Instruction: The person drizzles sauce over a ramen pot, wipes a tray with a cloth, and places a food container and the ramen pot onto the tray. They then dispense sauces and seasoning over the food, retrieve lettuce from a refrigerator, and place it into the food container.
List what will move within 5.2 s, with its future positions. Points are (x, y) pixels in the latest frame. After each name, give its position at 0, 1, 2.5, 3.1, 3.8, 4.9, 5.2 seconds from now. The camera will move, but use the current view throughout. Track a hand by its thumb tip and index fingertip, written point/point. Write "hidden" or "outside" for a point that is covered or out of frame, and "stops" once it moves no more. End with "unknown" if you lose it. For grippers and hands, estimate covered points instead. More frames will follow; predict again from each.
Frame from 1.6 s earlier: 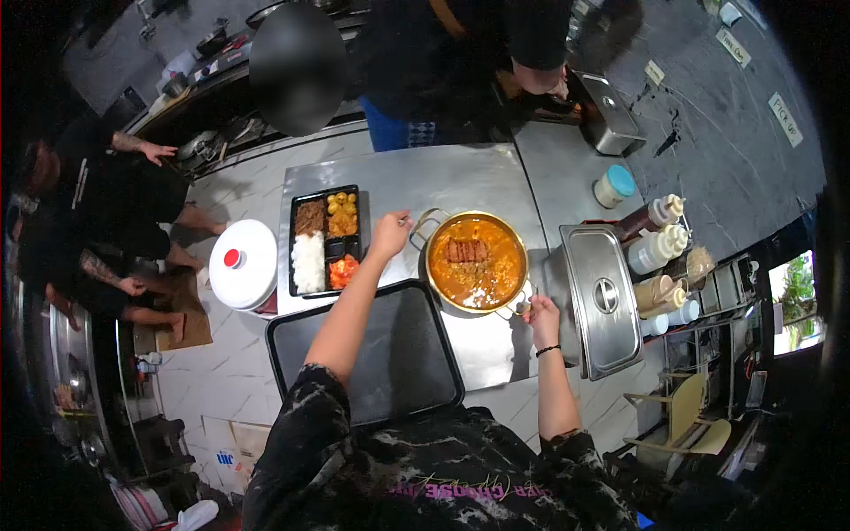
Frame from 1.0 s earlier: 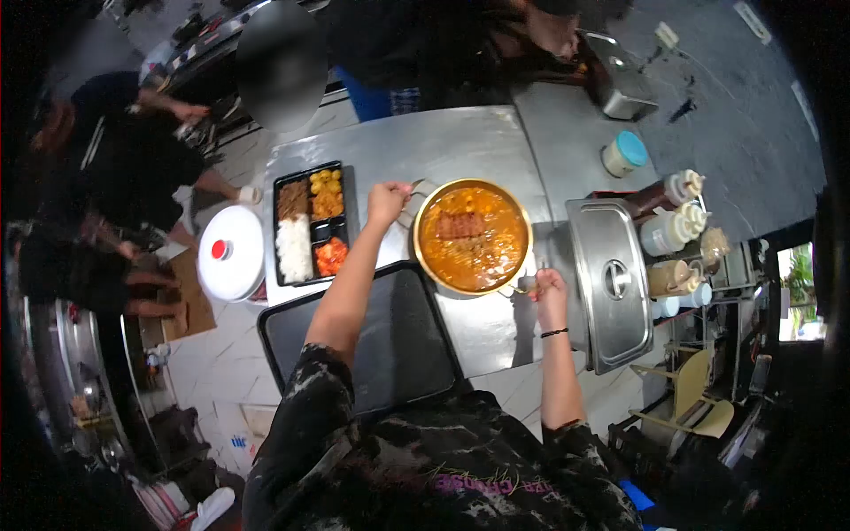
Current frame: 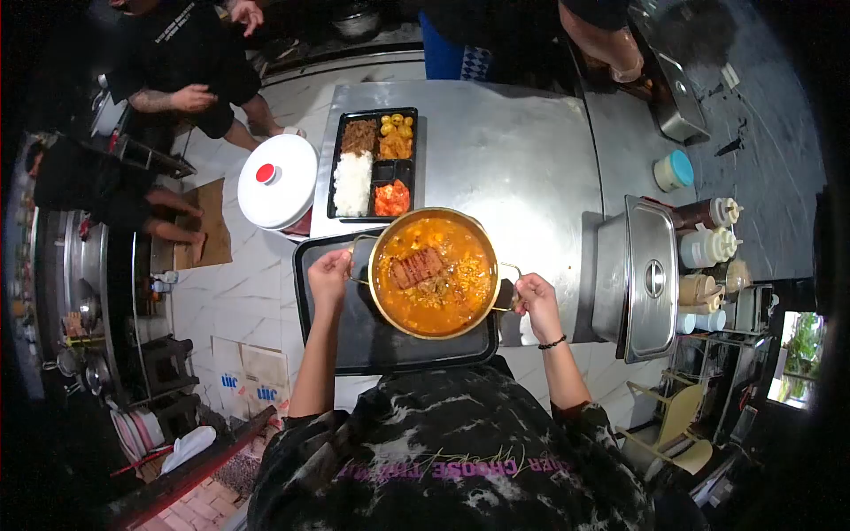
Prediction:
gold ramen pot: (433, 273) (454, 270) (495, 271) stops
black compartment food container: (373, 165) (373, 165) (373, 165) (374, 161) (355, 251) (383, 276) (383, 276)
black serving tray: (389, 312) (389, 312) (389, 312) (389, 312) (389, 312) (433, 291) (430, 292)
left hand: (349, 252)/(350, 251) (373, 250)/(379, 253) (339, 228)/(332, 224) (332, 198)/(333, 184) (304, 294)/(307, 273) (331, 319)/(334, 302) (332, 319)/(333, 301)
right hand: (519, 279)/(518, 286) (535, 274)/(534, 284) (535, 220)/(538, 207) (411, 188)/(417, 174) (392, 302)/(401, 283) (564, 301)/(566, 307) (547, 323)/(540, 329)

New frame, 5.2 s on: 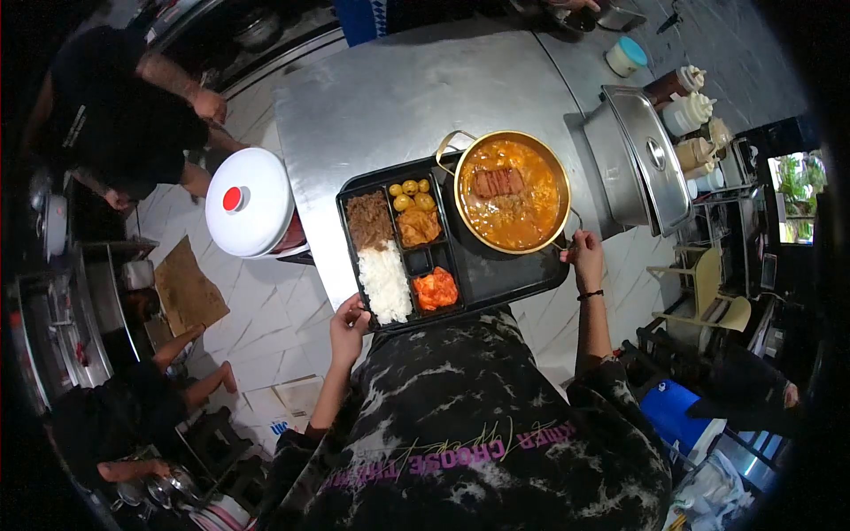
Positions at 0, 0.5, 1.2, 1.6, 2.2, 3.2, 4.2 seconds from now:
cream mayonnaise squeeze bottle: (699, 106) (699, 106) (699, 106) hidden hidden (493, 311) (343, 380)

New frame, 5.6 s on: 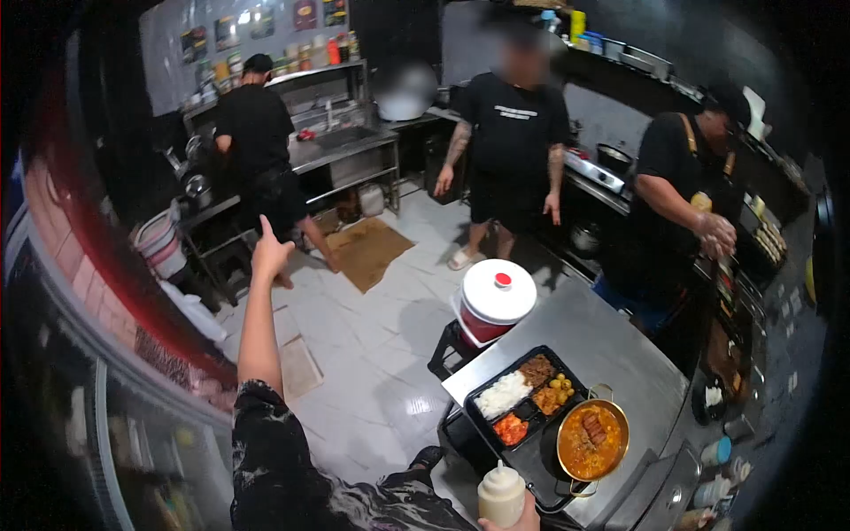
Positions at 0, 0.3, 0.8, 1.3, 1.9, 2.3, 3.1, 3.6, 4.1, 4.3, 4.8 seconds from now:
cream mayonnaise squeeze bottle: (501, 498) (490, 489) (520, 481) (540, 441) (540, 422) (548, 407) (555, 409) (559, 412) (557, 409) (564, 410) (562, 416)
left hand: (292, 246)/(261, 216) (298, 290)/(283, 268) (429, 469)/(431, 463) (422, 454)/(422, 450) (416, 384)/(417, 381) (397, 405)/(398, 402) (386, 389)/(389, 388) (387, 397)/(387, 395) (388, 398)/(389, 397) (388, 399)/(390, 397) (399, 400)/(403, 398)
right hand: (486, 519)/(521, 488) (479, 512)/(512, 475) (497, 506)/(536, 481) (520, 461)/(550, 450) (525, 442)/(553, 436) (536, 428)/(559, 418) (550, 426)/(561, 417) (553, 425)/(563, 418) (549, 420)/(559, 413) (555, 419)/(562, 414) (553, 427)/(563, 417)

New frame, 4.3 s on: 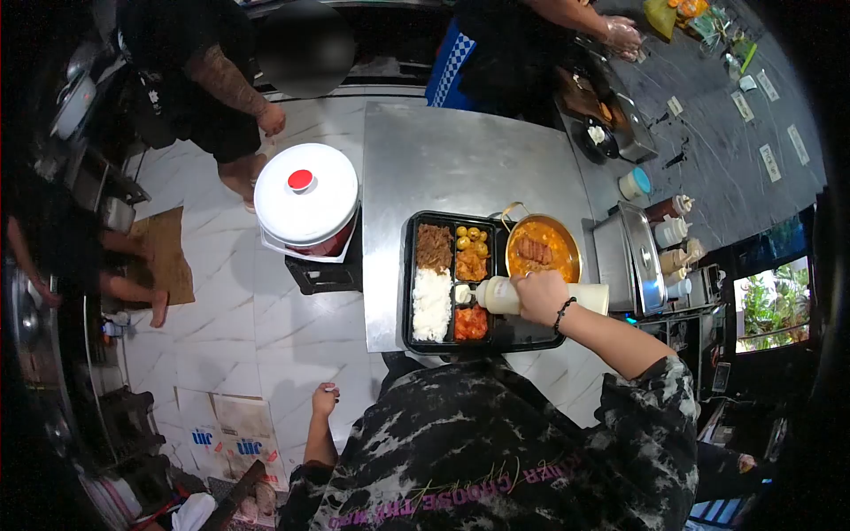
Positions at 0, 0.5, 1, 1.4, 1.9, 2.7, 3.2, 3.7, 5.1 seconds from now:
cream mayonnaise squeeze bottle: (534, 297) (537, 304) (536, 322) (655, 310) (749, 286) (753, 248) (686, 231) (689, 228) hidden
seasoning shaker with blue lid: (634, 183) (634, 183) (634, 183) (634, 183) (634, 183) (634, 183) (634, 183) (634, 183) (623, 164)
left hand: (336, 390)/(334, 385) (344, 381)/(343, 374) (360, 368)/(355, 370) (414, 365)/(412, 367) (467, 381)/(465, 379) (489, 364)/(483, 362) (488, 385)/(480, 386) (479, 379)/(472, 378) (461, 404)/(452, 408)
right hand: (523, 302)/(523, 289) (528, 310)/(526, 291) (527, 344)/(535, 303) (648, 322)/(650, 287) (742, 294)/(744, 292) (747, 244)/(755, 248) (675, 228)/(683, 227) (702, 246)/(709, 242) (621, 169)/(634, 143)

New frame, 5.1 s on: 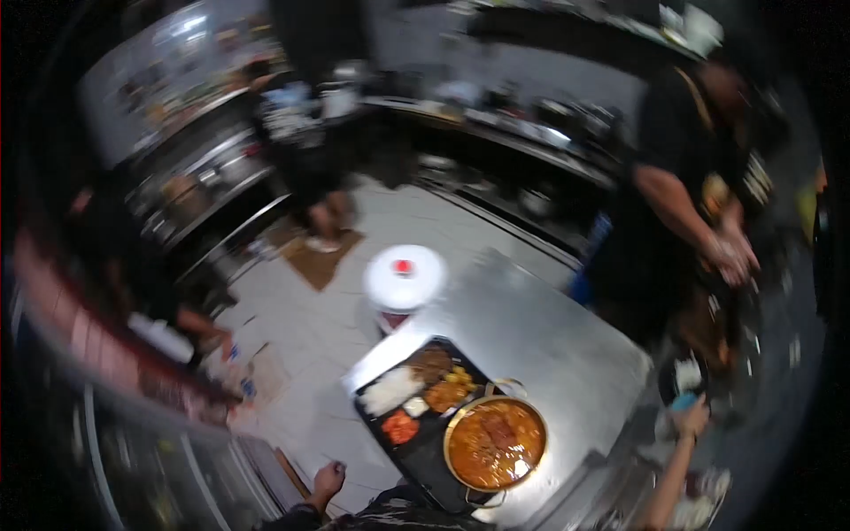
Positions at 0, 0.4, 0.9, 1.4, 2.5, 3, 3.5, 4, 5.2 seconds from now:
seasoning shaker with blue lid: (680, 413) outside hidden hidden hidden hidden hidden hidden outside
left hand: (346, 471)/(341, 469) outside/(285, 509) unknown
right hand: (668, 416)/(704, 390) outside/(289, 500) unknown

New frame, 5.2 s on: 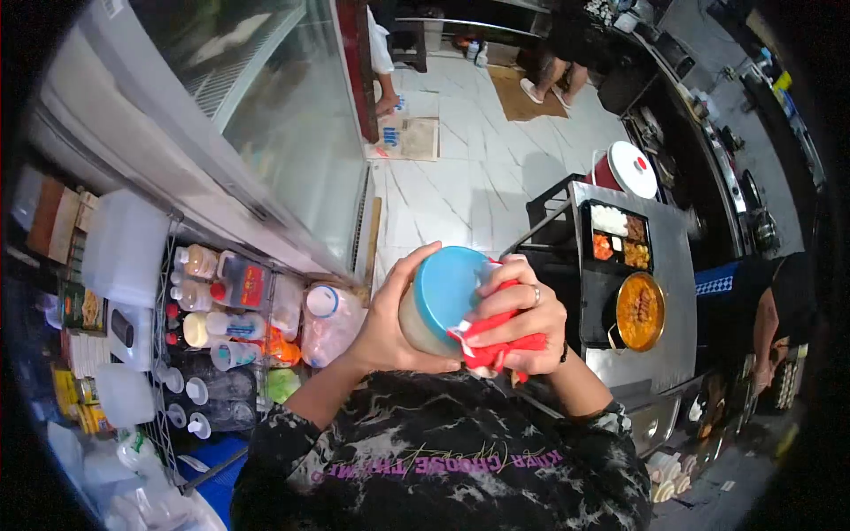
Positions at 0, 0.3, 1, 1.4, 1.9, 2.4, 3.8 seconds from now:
seasoning shaker with blue lid: (448, 303) (516, 341) (417, 352) (243, 393) (213, 293) (526, 298) (680, 216)
red cloth: (498, 335) (584, 322) (463, 321) (164, 258) (87, 242) hidden hidden
left hand: (458, 362)/(436, 245) (509, 379)/(500, 281) (426, 385)/(382, 296) (247, 443)/(226, 347) (245, 330)/(193, 273) (518, 302)/(527, 271) (603, 194)/(587, 210)
right hand: (504, 363)/(477, 339) (604, 335)/(573, 326) (465, 348)/(433, 328) (141, 265)/(145, 265) (246, 270)/(253, 223) (541, 312)/(552, 274) (667, 223)/(682, 211)

